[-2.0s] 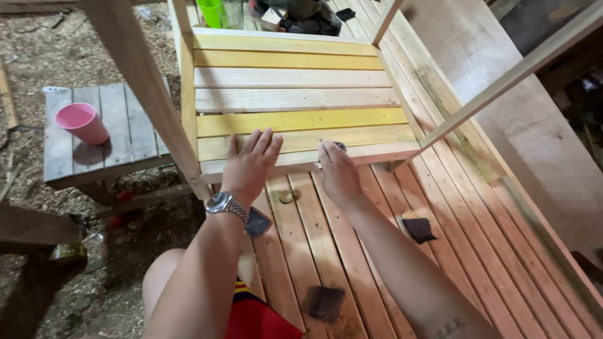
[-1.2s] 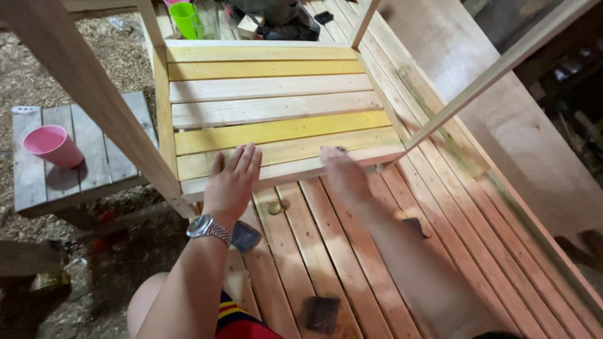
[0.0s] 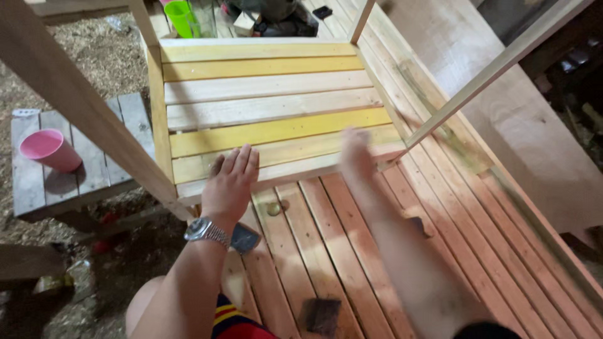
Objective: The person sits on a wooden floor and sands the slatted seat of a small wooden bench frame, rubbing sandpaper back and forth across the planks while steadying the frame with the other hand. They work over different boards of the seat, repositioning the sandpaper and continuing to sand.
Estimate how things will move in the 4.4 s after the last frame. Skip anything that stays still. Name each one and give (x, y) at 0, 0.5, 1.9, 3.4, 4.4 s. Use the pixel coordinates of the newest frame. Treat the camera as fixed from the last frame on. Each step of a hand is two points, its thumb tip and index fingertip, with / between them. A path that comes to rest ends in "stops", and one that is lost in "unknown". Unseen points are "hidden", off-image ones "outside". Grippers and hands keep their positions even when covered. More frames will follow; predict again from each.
small dark piece of sandpaper: (358, 137) (355, 152) (326, 154) (271, 153) (215, 177)
left hand: (251, 176)/(254, 150) (246, 176)/(252, 150) (234, 196)/(241, 163) (186, 139)/(196, 142) (196, 135)/(204, 133)
right hand: (349, 140)/(347, 136) (345, 160)/(345, 151) (315, 157)/(316, 152) (272, 167)/(268, 164) (225, 193)/(210, 182)

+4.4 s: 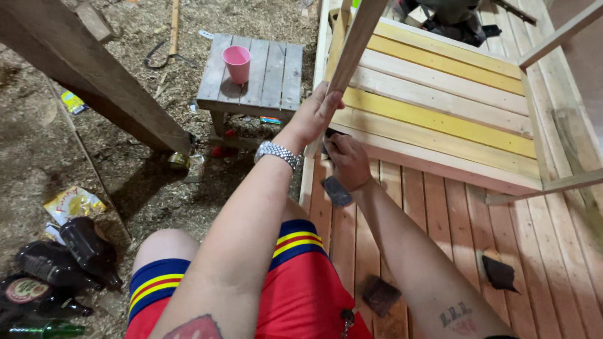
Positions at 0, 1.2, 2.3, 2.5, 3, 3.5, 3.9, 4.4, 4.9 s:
small dark piece of sandpaper: (331, 137) (334, 120) (347, 94) (349, 102) (361, 106) (409, 119) (447, 133) (427, 128) (402, 125)
left hand: (341, 93)/(341, 96) (332, 99)/(333, 101) (332, 105)/(331, 106) (340, 107)/(331, 105) (335, 107)/(326, 113) (332, 106)/(323, 113) (330, 108)/(321, 115) (330, 108)/(322, 115) (334, 108)/(325, 113)
right hand: (331, 154)/(325, 139) (329, 133)/(332, 118) (334, 117)/(328, 101) (341, 118)/(344, 103) (353, 114)/(355, 114) (400, 121)/(397, 125) (441, 140)/(440, 135) (422, 133)/(422, 126) (399, 136)/(397, 132)

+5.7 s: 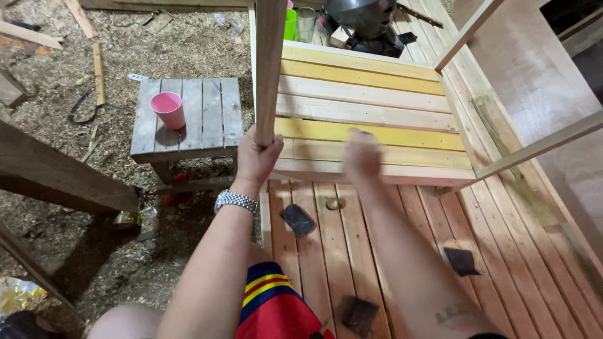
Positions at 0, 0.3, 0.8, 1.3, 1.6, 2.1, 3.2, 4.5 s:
small dark piece of sandpaper: (362, 136) (329, 131) (307, 126) (304, 122) (342, 122) (344, 122) (322, 132) (380, 139)
left hand: (281, 137)/(275, 141) (282, 139)/(277, 140) (283, 139)/(278, 138) (284, 139)/(279, 139) (286, 138)/(282, 135) (285, 140)/(283, 137) (278, 138)/(272, 141) (256, 140)/(248, 143)
right hand: (353, 138)/(351, 142) (328, 143)/(321, 132) (305, 145)/(301, 133) (295, 136)/(295, 134) (333, 131)/(331, 129) (339, 129)/(335, 121) (323, 147)/(317, 137) (377, 144)/(371, 137)

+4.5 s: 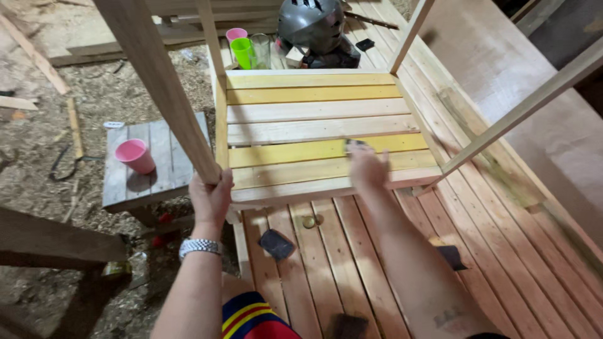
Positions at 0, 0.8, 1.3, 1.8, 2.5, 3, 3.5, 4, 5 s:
small dark piece of sandpaper: (354, 146) (307, 152) (386, 145) (358, 148) (397, 145) (404, 144) (349, 145) (343, 144) (415, 146)
left hand: (227, 171)/(221, 174) (297, 188)/(292, 168) (312, 191)/(286, 155) (308, 202)/(296, 153) (309, 200)/(295, 152) (310, 201)/(296, 154) (311, 201)/(297, 153) (313, 200)/(299, 152) (315, 202)/(301, 159)
right hand: (352, 152)/(346, 145) (300, 165)/(300, 146) (377, 152)/(375, 142) (356, 160)/(352, 149) (380, 155)/(385, 145) (389, 157)/(400, 148) (343, 163)/(351, 144) (324, 162)/(343, 141) (397, 154)/(417, 136)

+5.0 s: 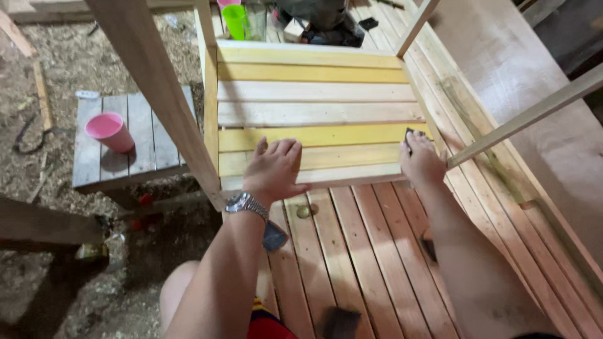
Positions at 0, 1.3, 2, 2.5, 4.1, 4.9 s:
small dark piece of sandpaper: (414, 137) (378, 149) (329, 150) (352, 146) (383, 114) (415, 115)
left hand: (308, 191)/(296, 144) (309, 186)/(313, 154) (307, 187)/(308, 151) (310, 187)/(302, 145) (310, 191)/(288, 134) (300, 157)/(283, 131)
right hand: (395, 144)/(416, 126) (350, 166)/(369, 149) (309, 177)/(328, 150) (339, 166)/(356, 148) (374, 126)/(376, 118) (399, 120)/(414, 109)

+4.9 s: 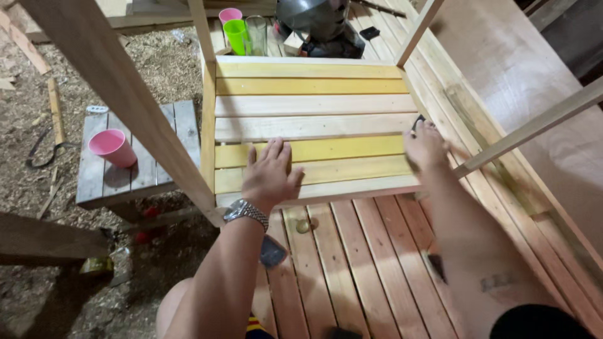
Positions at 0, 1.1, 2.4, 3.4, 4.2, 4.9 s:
small dark piece of sandpaper: (419, 123) (329, 122) (300, 119) (287, 116) (315, 106) (297, 122)
left hand: (301, 169)/(285, 143) (299, 176)/(278, 142) (291, 178)/(266, 139) (294, 175)/(270, 140) (299, 176)/(274, 138) (301, 176)/(276, 145)
right hand: (403, 129)/(419, 117) (324, 142)/(331, 121) (303, 133)/(302, 120) (287, 133)/(285, 117) (304, 123)/(306, 105) (292, 139)/(293, 123)

